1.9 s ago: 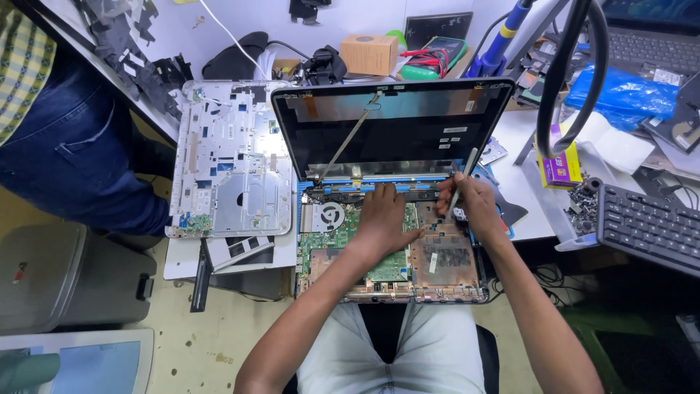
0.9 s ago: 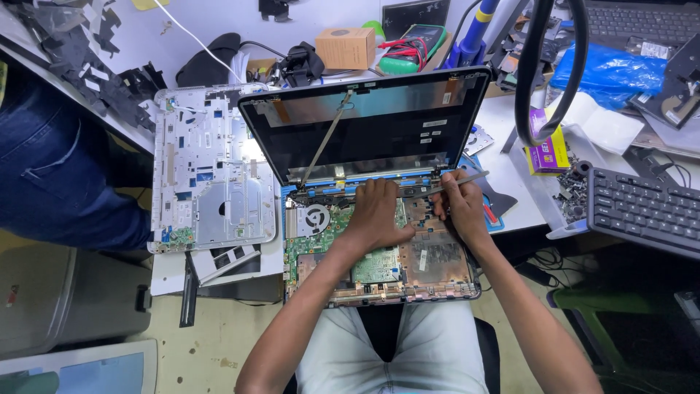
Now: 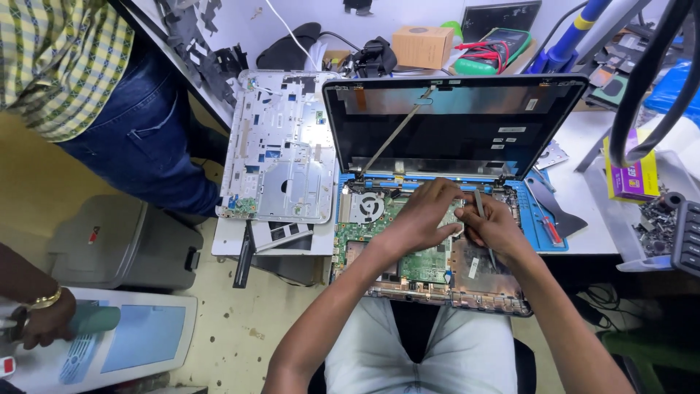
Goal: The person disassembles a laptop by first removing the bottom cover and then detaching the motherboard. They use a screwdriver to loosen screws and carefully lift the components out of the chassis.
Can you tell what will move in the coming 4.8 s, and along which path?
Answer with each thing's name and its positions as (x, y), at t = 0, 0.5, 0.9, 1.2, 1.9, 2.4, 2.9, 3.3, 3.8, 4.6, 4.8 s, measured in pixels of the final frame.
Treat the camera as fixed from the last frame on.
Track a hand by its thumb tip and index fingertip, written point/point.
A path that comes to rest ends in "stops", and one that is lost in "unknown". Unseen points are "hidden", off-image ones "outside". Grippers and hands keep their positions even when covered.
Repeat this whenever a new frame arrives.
metal tweezers: (485, 228) (481, 225) (479, 225) (479, 224) (478, 225) (476, 225) (475, 225) (473, 224) (473, 226) (469, 214) (470, 214)
left hand: (456, 228)/(458, 196) (327, 235)/(338, 213) (330, 224)/(334, 211) (336, 226)/(334, 209) (334, 229)/(336, 215) (334, 220)/(334, 223) (336, 217)/(332, 225) (336, 219)/(335, 231) (336, 222)/(335, 230) (362, 218)/(363, 194) (367, 222)/(366, 195)

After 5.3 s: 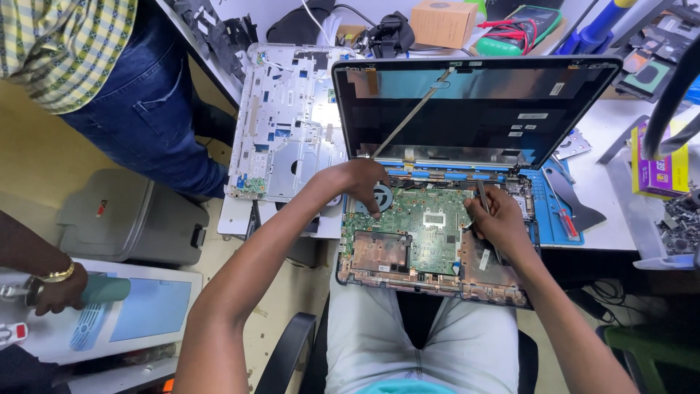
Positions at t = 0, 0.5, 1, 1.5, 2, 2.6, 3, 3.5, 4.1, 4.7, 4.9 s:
laptop cooling fan: (380, 197) (377, 198) (376, 197) (372, 195) (372, 196) (369, 192) (370, 192) (371, 192) (371, 192) (378, 185) (375, 183)
metal tweezers: (486, 208) (487, 201) (449, 198) (434, 209) (414, 188) (386, 193) (384, 194) (383, 196) (383, 199) (426, 162) (441, 149)
left hand: (380, 214)/(386, 185) (376, 215)/(387, 189) (375, 217)/(385, 192) (375, 215)/(383, 189) (374, 213)/(384, 188) (373, 213)/(381, 194) (373, 214)/(385, 191) (372, 213)/(387, 190) (371, 209)/(385, 189) (378, 184)/(381, 174) (376, 178)/(379, 172)
right hand: (469, 202)/(470, 196) (467, 200)/(472, 196) (431, 185)/(406, 175) (435, 170)/(404, 207) (404, 202)/(399, 199) (379, 209)/(376, 205) (377, 209)/(373, 206) (376, 211)/(373, 208) (375, 212)/(374, 211) (418, 174)/(412, 179) (440, 172)/(430, 176)

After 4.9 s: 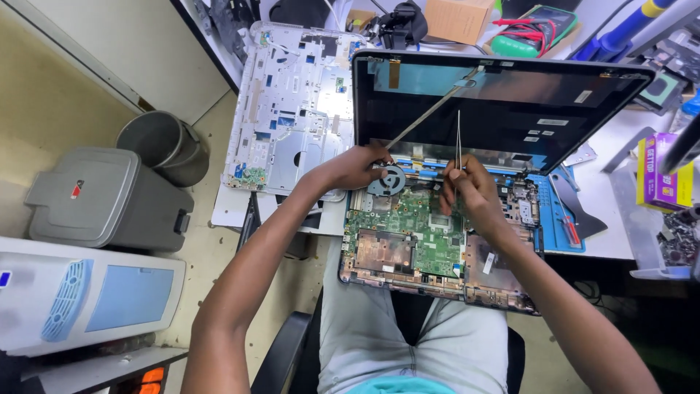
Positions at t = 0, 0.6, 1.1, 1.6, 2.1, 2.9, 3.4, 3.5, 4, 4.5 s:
green motherboard: (422, 224) (431, 224) (430, 225) (429, 222) (428, 219) (430, 220) (433, 216) (433, 215) (437, 211) (464, 213)
laptop cooling fan: (387, 180) (401, 183) (395, 184) (395, 184) (395, 184) (395, 184) (395, 184) (395, 184) (395, 184) hidden
metal tweezers: (458, 148) (495, 240) (477, 244) (481, 232) (472, 221) (479, 223) (486, 216) (486, 216) (493, 222) (520, 240)
left hand: (385, 174)/(388, 167) (394, 198)/(401, 181) (397, 216)/(384, 214) (386, 207)/(384, 212) (387, 203)/(385, 209) (385, 229)/(393, 211) (387, 226)/(391, 212) (387, 226)/(391, 211) (393, 223)/(394, 212) (409, 222)/(402, 189)
right hand: (455, 172)/(444, 175) (492, 246)/(488, 247) (474, 259)/(462, 263) (467, 250)/(466, 249) (464, 237)/(465, 247) (469, 241)/(467, 244) (472, 237)/(469, 234) (471, 237)/(468, 234) (472, 245)/(474, 236) (504, 241)/(503, 235)

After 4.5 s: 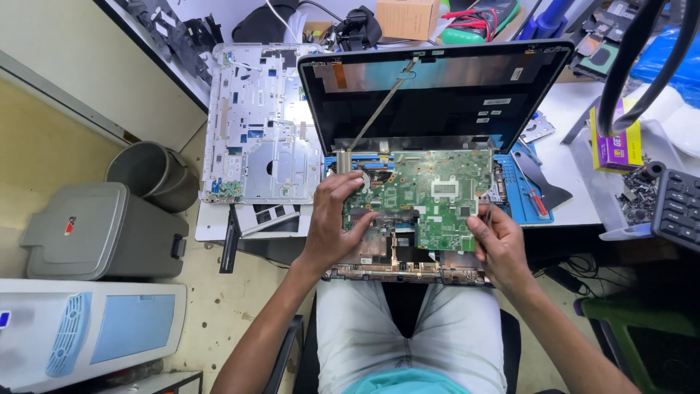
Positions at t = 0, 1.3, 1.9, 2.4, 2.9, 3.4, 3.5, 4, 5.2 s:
black HP laptop: (424, 151) (424, 151) (424, 151) (424, 151) (424, 151) (424, 151) (424, 151) (424, 151) (425, 174)
green motherboard: (429, 197) (611, 212) (590, 212) (556, 212) (496, 220) (434, 169) (439, 178) (478, 214) (525, 249)
laptop cooling fan: hidden (359, 185) (379, 218) (382, 204) (377, 210) stops
metal tweezers: (488, 217) outside (690, 254) (664, 239) (588, 234) (569, 228) (564, 229) (532, 234) (581, 250)
left hand: (378, 213)/(363, 181) (372, 199)/(353, 164) (394, 228)/(370, 199) (416, 220)/(394, 191) (441, 230)/(454, 189) (443, 218)/(454, 224) (442, 223)/(453, 230) (477, 261)/(490, 272) (309, 39)/(312, 56)
right hand: (472, 220)/(472, 214) (654, 255)/(672, 248) (639, 251)/(642, 241) (606, 246)/(614, 240) (551, 247)/(546, 244) (555, 246)/(544, 241) (545, 245)/(540, 243) (517, 239)/(509, 228) (563, 252)/(551, 252)

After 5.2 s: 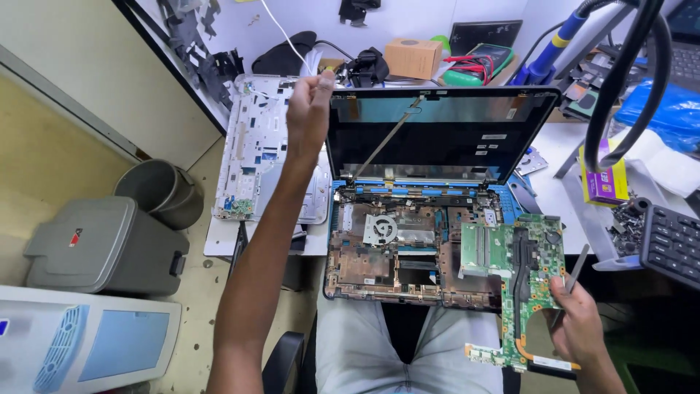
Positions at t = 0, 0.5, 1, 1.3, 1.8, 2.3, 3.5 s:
black HP laptop: (427, 195) (425, 208) (433, 232) (435, 234) (431, 235) (419, 245) (281, 163)
green motherboard: (521, 274) (517, 275) (534, 285) (586, 301) (599, 316) (555, 293) (467, 188)
metal tweezers: (573, 276) (565, 278) (584, 287) (632, 303) (653, 311) (608, 279) (519, 187)
left hand: (327, 75)/(328, 88) (330, 127)/(330, 134) (324, 223)/(328, 219) (322, 262)/(328, 260) (327, 274)/(331, 269) (330, 288)/(315, 261) (233, 233)/(249, 232)
right hand: (556, 277)/(545, 278) (547, 282)/(551, 293) (565, 298)/(562, 300) (607, 307)/(589, 272) (629, 322)/(607, 298) (588, 292)/(571, 280) (499, 202)/(492, 194)

